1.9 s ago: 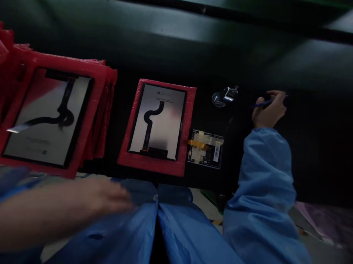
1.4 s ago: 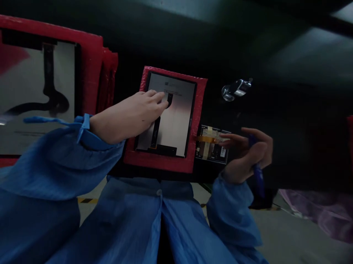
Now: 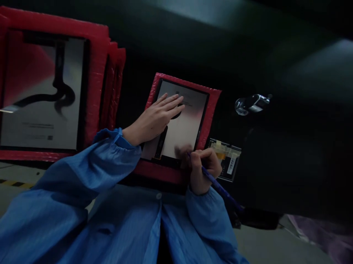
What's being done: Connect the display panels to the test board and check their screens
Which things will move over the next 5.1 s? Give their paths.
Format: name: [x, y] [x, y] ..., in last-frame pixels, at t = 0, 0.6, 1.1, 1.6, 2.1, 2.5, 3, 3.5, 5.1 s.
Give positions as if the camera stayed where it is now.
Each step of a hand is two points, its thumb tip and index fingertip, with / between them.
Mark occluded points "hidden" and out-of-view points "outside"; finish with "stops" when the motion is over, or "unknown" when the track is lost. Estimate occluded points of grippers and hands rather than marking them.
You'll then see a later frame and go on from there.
blue pen: [216, 183] [195, 178] [246, 189] [256, 181] [219, 151] [220, 153] [220, 152] [220, 154] [255, 194]
orange test ribbon cable: [220, 155] [220, 155] [220, 155] [216, 156] [194, 144] [194, 141] [194, 140] [194, 140] [196, 149]
left hand: [167, 115]/[186, 108] [167, 117]/[184, 117] [177, 112]/[198, 106] [178, 114]/[194, 126] [186, 112]/[175, 124] [186, 129]/[183, 134] [184, 129]/[182, 134] [183, 128]/[181, 132] [152, 99]/[152, 104]
right hand: [189, 149]/[192, 158] [167, 148]/[175, 164] [237, 153]/[230, 150] [222, 163]/[230, 153] [186, 134]/[186, 135] [189, 136]/[189, 140] [189, 135]/[190, 139] [190, 136]/[191, 139] [219, 155]/[198, 153]

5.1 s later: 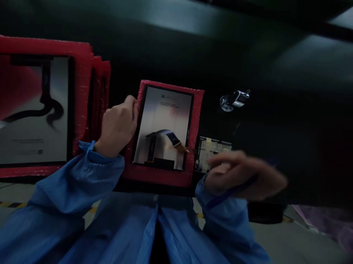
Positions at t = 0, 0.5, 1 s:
blue pen: [240, 186] [176, 159] [214, 223]
display panel with black flex cable: [163, 128] [167, 133] [205, 96]
left hand: [139, 106]/[140, 110] [148, 104]/[144, 125] [159, 117]/[156, 126]
right hand: [205, 152]/[187, 153] [165, 162]/[162, 146] [177, 170]/[180, 149]

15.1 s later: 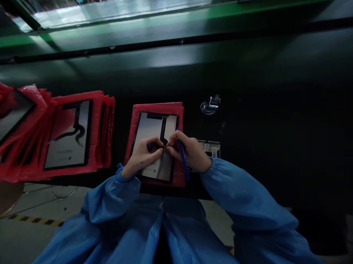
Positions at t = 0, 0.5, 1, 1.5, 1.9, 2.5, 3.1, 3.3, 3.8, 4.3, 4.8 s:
blue pen: [183, 157] [195, 146] [196, 146] [195, 149] [195, 150] [196, 150] [194, 149] [194, 149] [194, 149] [215, 157] [173, 170]
display panel with black flex cable: [154, 147] [154, 148] [152, 150] [152, 150] [152, 152] [121, 154] [70, 145] [70, 140] stops
red bubble wrap sleeve: [155, 144] [155, 144] [155, 144] [155, 144] [153, 152] [119, 152] [73, 145] [73, 136] stops
orange test ribbon cable: [170, 149] [179, 143] [182, 142] [182, 143] [181, 144] [182, 143] [179, 143] [180, 143] [180, 144] [167, 152] [167, 152]
left hand: [164, 150]/[164, 150] [137, 140]/[136, 140] [129, 142]/[130, 147] [129, 140]/[129, 139] [128, 139]/[130, 141] [108, 140]/[111, 144] [46, 132]/[49, 140] [42, 130]/[42, 129] [30, 108]/[28, 112] [140, 149]/[145, 151] [153, 126]/[151, 124]
right hand: [168, 149]/[171, 146] [175, 136]/[183, 135] [176, 133]/[185, 133] [176, 135]/[182, 134] [175, 136]/[180, 135] [177, 136]/[182, 134] [174, 135]/[179, 134] [174, 136]/[178, 135] [176, 136]/[180, 134] [202, 137]/[198, 128] [147, 158]/[157, 164]

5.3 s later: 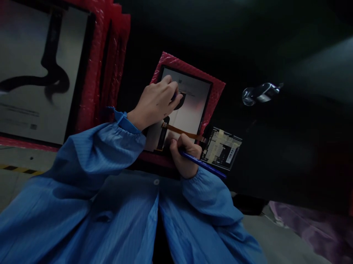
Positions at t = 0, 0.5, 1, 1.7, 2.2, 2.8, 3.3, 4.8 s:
blue pen: [202, 164] [209, 154] [240, 142] [253, 139] [252, 144] [252, 141] [237, 144] [235, 144]
orange test ribbon cable: [184, 133] [177, 131] [200, 128] [200, 132] [201, 124] [204, 124] [199, 124] [200, 123]
display panel with black flex cable: [181, 111] [181, 111] [182, 117] [188, 115] [194, 115] [190, 115] [186, 115] [186, 115]
left hand: [179, 96]/[176, 96] [184, 97]/[183, 93] [202, 103]/[197, 100] [210, 118]/[199, 121] [214, 89]/[204, 121] [217, 100]/[195, 118] [211, 118]/[198, 126] [207, 115]/[203, 118]
right hand: [172, 140]/[180, 153] [186, 138]/[191, 138] [209, 123]/[214, 125] [229, 114]/[217, 105] [216, 120]/[211, 123] [220, 113]/[212, 123] [212, 117]/[206, 125] [216, 115]/[206, 123]

